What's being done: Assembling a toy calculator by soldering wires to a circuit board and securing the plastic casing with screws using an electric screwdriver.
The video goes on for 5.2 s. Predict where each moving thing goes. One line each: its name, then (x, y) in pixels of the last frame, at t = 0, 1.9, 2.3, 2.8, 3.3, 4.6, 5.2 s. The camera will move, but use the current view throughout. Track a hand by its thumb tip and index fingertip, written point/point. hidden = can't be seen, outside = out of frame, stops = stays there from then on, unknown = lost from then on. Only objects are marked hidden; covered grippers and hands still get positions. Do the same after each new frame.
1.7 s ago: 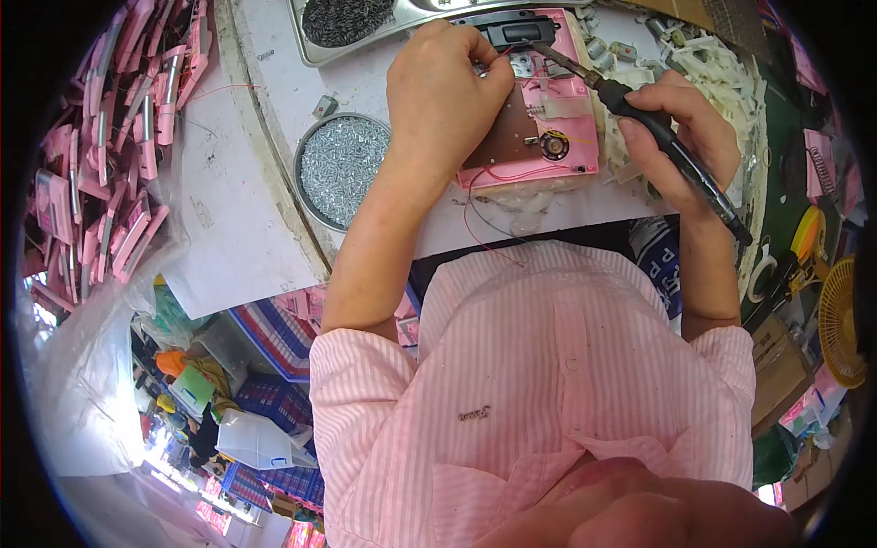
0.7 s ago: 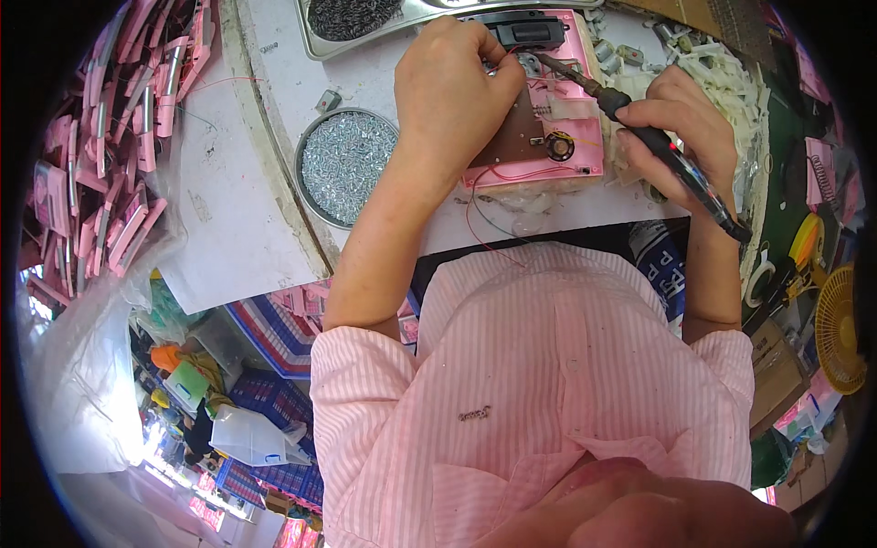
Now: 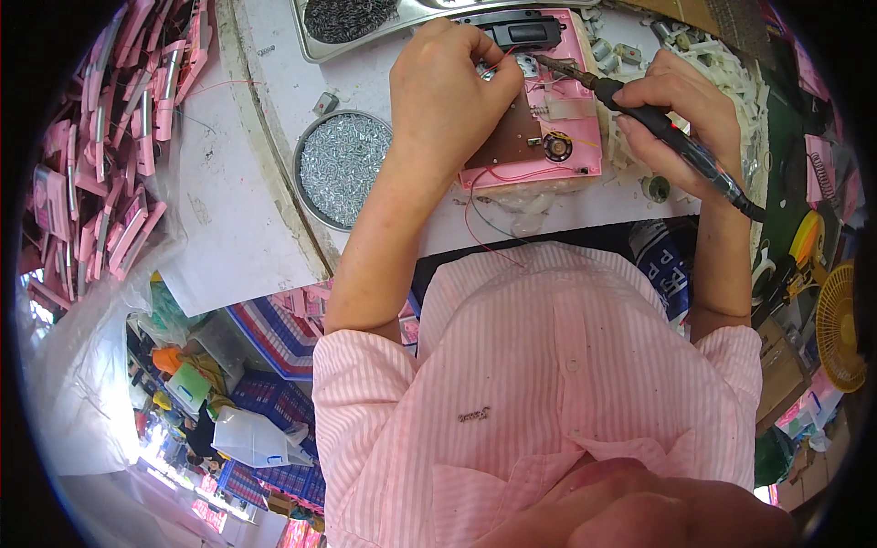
black soldering iron: (660, 126) (699, 142) (712, 178) (683, 197) (677, 192) (689, 201) (692, 202)
left hand: (506, 64)/(490, 66) (554, 122)/(554, 110) (553, 126)/(557, 118) (553, 125)/(549, 114) (551, 125)/(552, 115) (539, 144)/(548, 137) (540, 145)/(545, 138)
right hand: (627, 117)/(624, 94) (657, 141)/(673, 103) (692, 175)/(697, 147) (648, 185)/(650, 164) (643, 185)/(640, 161) (658, 191)/(660, 169) (660, 191)/(662, 168)

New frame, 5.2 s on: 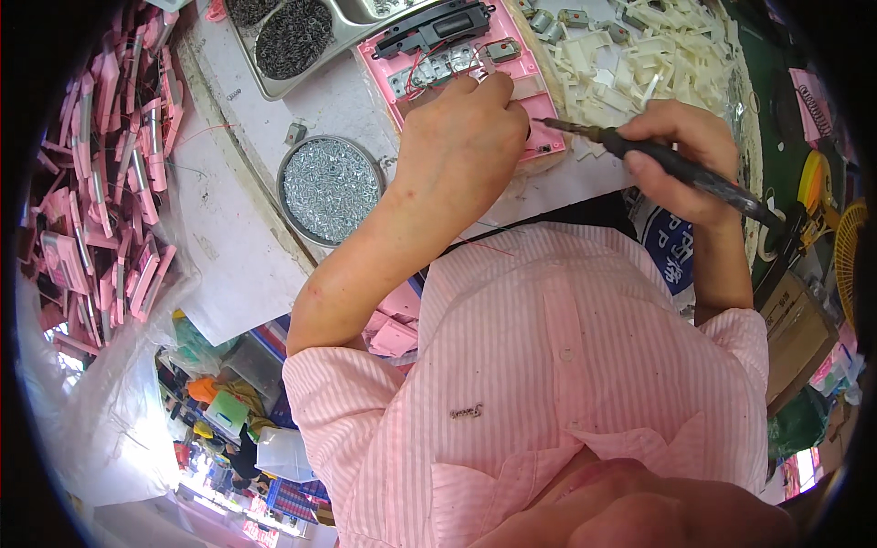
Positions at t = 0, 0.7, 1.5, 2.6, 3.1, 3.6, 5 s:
black soldering iron: (667, 160) (850, 229) hidden hidden hidden hidden hidden
pink calculator body with circuit board: (463, 74) (463, 74) (471, 83) (472, 103) (470, 95) stops
left hand: (500, 131)/(504, 123) (507, 118)/(516, 108) (505, 101)/(517, 71) (471, 98)/(473, 55) (465, 166)/(485, 79) (462, 144)/(486, 64) (449, 96)/(382, 39)

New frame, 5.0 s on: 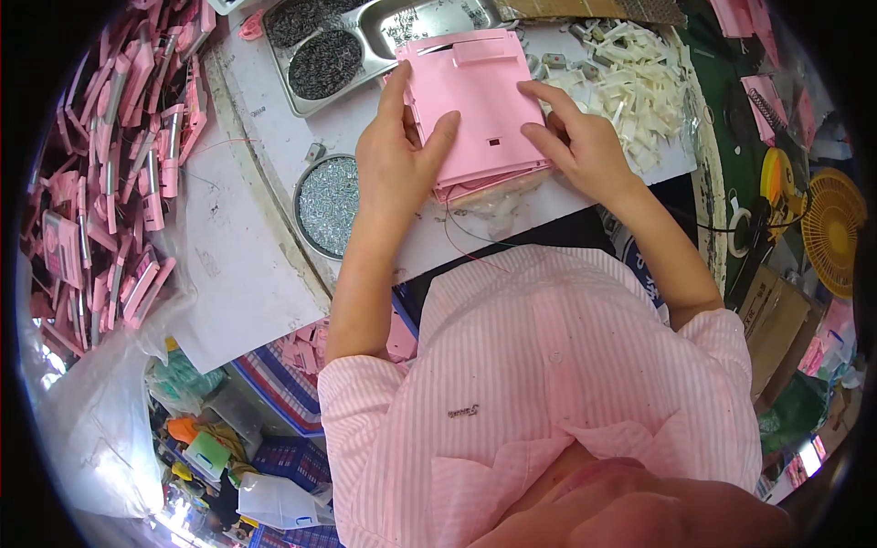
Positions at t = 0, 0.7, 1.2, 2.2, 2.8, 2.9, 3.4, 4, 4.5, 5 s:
grey electric screwdriver: hidden hidden hidden (688, 99) (691, 172) (688, 167) (730, 167) (660, 58) (719, 121) (717, 124)
left hand: (457, 125)/(404, 75) (409, 180)/(394, 155) (364, 188)/(355, 187) (359, 190)/(352, 192) (509, 168)/(492, 169) (513, 172)/(500, 169) (524, 173)/(526, 162) (346, 198)/(339, 201) (475, 170)/(472, 159) (506, 168)/(499, 159)
right hand: (528, 132)/(525, 86) (532, 116)/(506, 81) unknown

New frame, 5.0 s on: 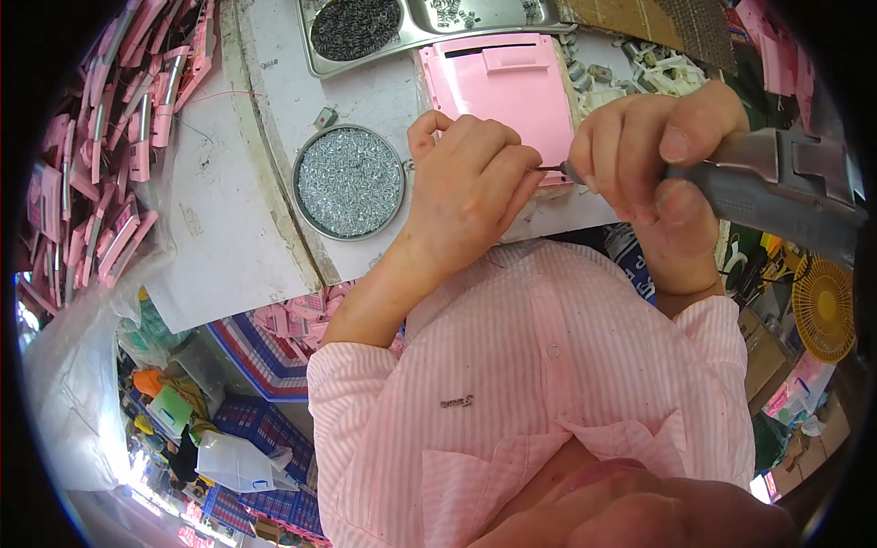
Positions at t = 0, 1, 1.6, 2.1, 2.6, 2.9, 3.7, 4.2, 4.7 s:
grey electric screwdriver: (754, 189) outside (670, 35) outside outside outside (450, 100) (492, 0) (470, 44)
left hand: (534, 175)/(531, 166) (521, 135)/(500, 139) (501, 135)/(497, 122) (391, 167)/(377, 156) (365, 161)/(354, 172) (369, 164)/(350, 172) (461, 183)/(443, 168) (369, 168)/(362, 164) (446, 170)/(440, 160)
right hand: (690, 238)/(677, 149) outside (593, 106)/(564, 28) outside (390, 7)/outside outside (446, 206)/(407, 115) (411, 65)/(393, 41) (428, 104)/(402, 50)

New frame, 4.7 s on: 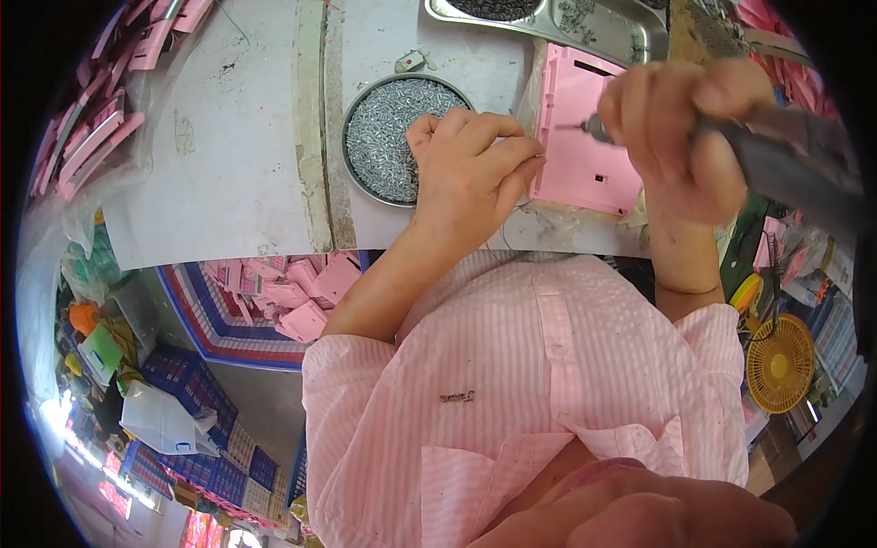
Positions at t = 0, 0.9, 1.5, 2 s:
pink calculator back cover: (589, 134) (589, 134) (618, 164) (275, 305)
grey electric screwdriver: (761, 158) (692, 284) (814, 336) (795, 187)
left hand: (527, 167)/(531, 157) (479, 150)/(503, 110) (629, 133)/(635, 89) (228, 316)/(210, 322)
right hand: (691, 151)/(691, 95) (554, 230)/(577, 225) (829, 377)/(837, 364) (795, 190)/(793, 133)

